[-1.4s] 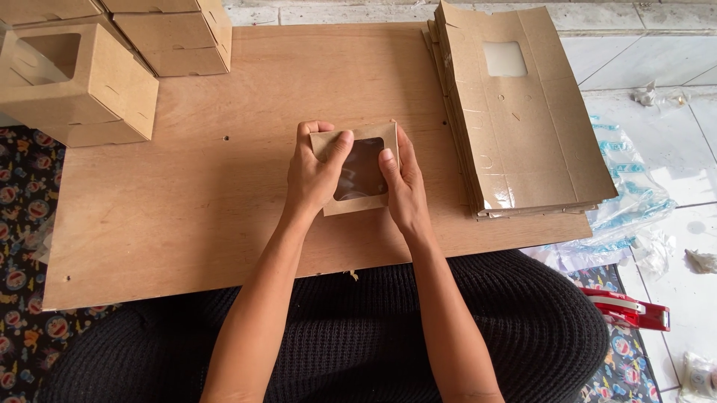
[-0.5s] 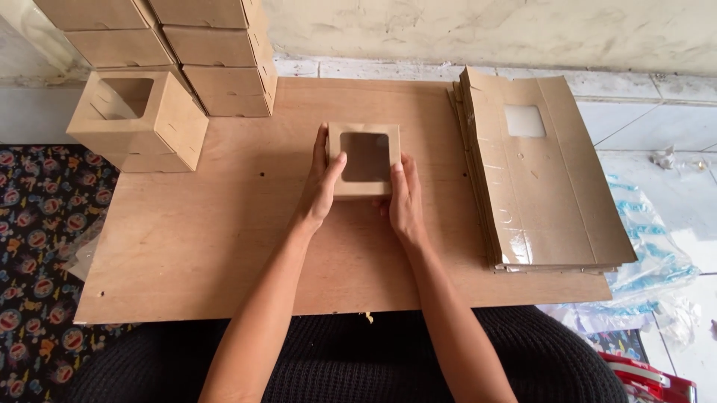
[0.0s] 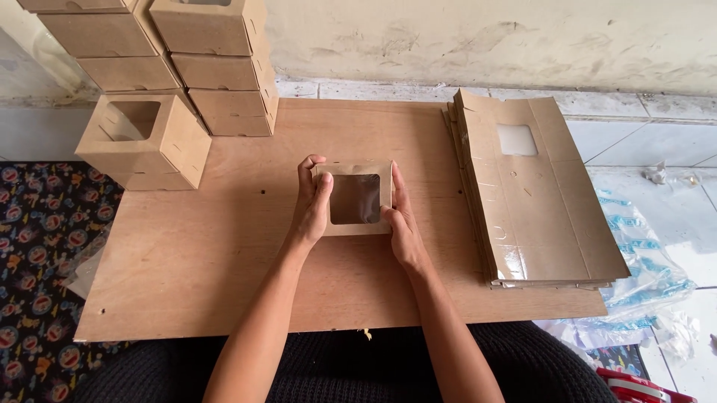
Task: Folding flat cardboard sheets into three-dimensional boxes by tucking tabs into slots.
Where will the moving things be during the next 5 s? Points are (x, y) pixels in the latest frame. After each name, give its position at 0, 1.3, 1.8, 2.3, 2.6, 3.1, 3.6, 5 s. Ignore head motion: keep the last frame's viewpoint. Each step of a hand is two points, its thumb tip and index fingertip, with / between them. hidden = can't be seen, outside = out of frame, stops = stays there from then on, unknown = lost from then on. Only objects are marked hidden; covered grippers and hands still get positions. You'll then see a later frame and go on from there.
brown cardboard box with window: (354, 198) (372, 215) (365, 204) (353, 191) (347, 195) (372, 169) (362, 183) (139, 123)
left hand: (330, 176)/(326, 160) (363, 189)/(352, 182) (331, 176)/(330, 160) (326, 183)/(326, 161) (311, 178)/(329, 175) (354, 188)/(355, 173) (334, 175)/(334, 185) (101, 151)/(70, 109)
right hand: (385, 210)/(392, 163) (382, 184)/(391, 171) (393, 191)/(399, 166) (376, 207)/(397, 161) (352, 228)/(371, 173) (406, 186)/(421, 167) (390, 195)/(403, 174) (156, 142)/(187, 100)

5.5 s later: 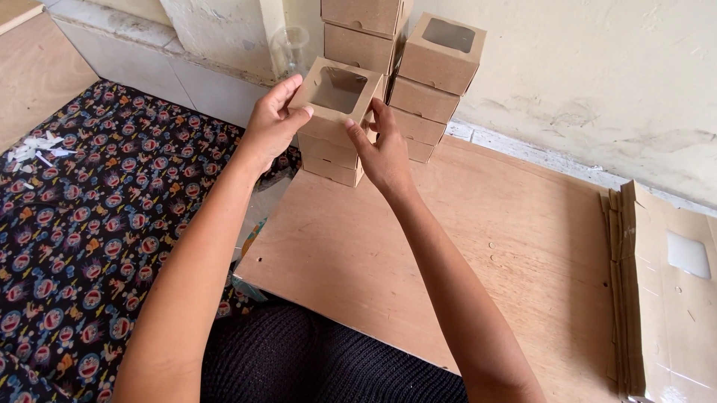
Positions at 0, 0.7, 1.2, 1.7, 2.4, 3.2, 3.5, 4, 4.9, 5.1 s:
flat cardboard box blank with window: (683, 300) (683, 300) (683, 300) (683, 300) (693, 312) (716, 315) outside outside (523, 204) (500, 244)
left hand: (310, 111)/(299, 75) (316, 107)/(278, 62) (481, 239)/(501, 209) (623, 351)/(644, 320) (640, 398)/(642, 373) outside outside outside (507, 352)/(540, 314) (469, 351)/(504, 323)
right hand: (345, 122)/(372, 101) (370, 138)/(396, 117) (478, 239)/(485, 216) (639, 356)/(630, 333) outside/(662, 389) outside outside outside (525, 337)/(533, 317) (511, 335)/(507, 321)

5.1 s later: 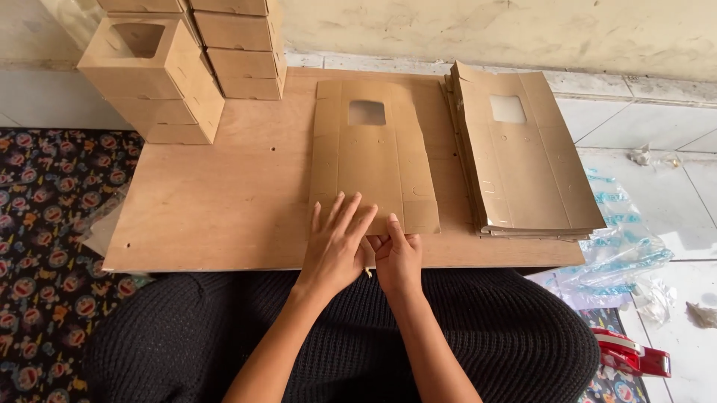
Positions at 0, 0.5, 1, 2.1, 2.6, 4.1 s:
flat cardboard box blank with window: (371, 153) (364, 159) (364, 158) (362, 139) stops
left hand: (357, 245)/(375, 211) (350, 239)/(364, 218) (353, 242)/(364, 220) (345, 200)/(347, 187) (343, 202)/(345, 200) (336, 196)/(341, 181)
right hand: (393, 221)/(390, 213) (397, 248)/(384, 243) (372, 249)/(371, 229) (377, 200)/(375, 191) (375, 201)/(372, 187) (375, 210)/(360, 207)

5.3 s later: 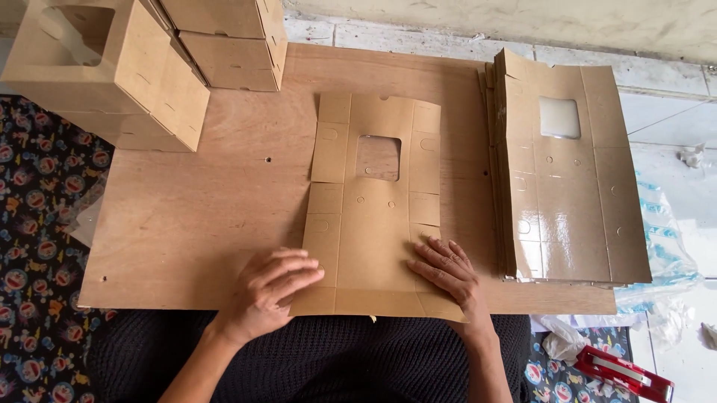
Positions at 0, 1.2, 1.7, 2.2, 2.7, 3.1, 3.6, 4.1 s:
flat cardboard box blank with window: (374, 208) (385, 188) (376, 183) (375, 181) (379, 181) (379, 186) (378, 186) (377, 196)
left hand: (315, 281)/(324, 275) (329, 221)/(306, 185) (332, 222)/(340, 191) (360, 249)/(364, 225) (365, 264)/(369, 233) (369, 268)/(369, 236) (373, 271)/(371, 239) (373, 273)/(372, 239)
right hand: (410, 299)/(404, 263) (406, 237)/(433, 216) (400, 226)/(418, 199) (372, 250)/(372, 223) (374, 263)/(379, 232) (378, 265)/(379, 233) (379, 264)/(379, 235) (378, 272)/(378, 250)

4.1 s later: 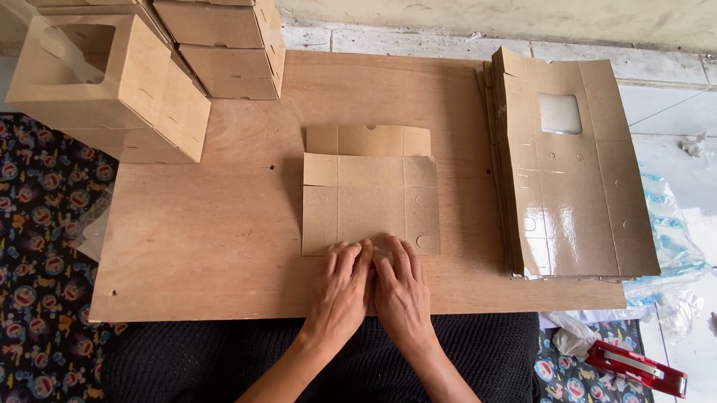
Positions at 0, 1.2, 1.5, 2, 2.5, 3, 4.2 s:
flat cardboard box blank with window: (370, 198) (365, 195) (366, 194) (368, 196) (332, 247) (307, 238) (366, 238)
left hand: (370, 275)/(367, 242) (360, 254)/(359, 249) (357, 257)/(359, 246) (330, 233)/(323, 202) (356, 355)/(287, 282) (242, 294)/(238, 260) (275, 309)/(323, 262)
right hand: (374, 274)/(374, 252) (374, 278)/(385, 241) (400, 271)/(408, 241) (429, 226)/(454, 197) (351, 328)/(361, 345) (464, 275)/(462, 241) (374, 353)/(374, 332)

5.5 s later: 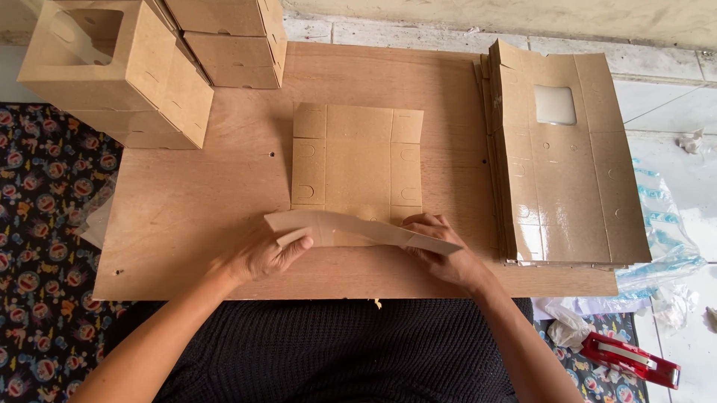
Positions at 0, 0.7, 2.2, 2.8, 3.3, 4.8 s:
flat cardboard box blank with window: (357, 190) (356, 214) (363, 186) (352, 189) stops
left hand: (311, 243)/(306, 243) (307, 236)/(325, 240) (325, 240)/(309, 246) (319, 241)/(290, 183) (326, 251)/(342, 235) (367, 275)/(352, 240)
right hand: (404, 247)/(397, 244) (399, 249)/(389, 240) (407, 233)/(411, 231) (398, 231)/(429, 185) (392, 258)/(370, 245) (371, 277)/(365, 239)

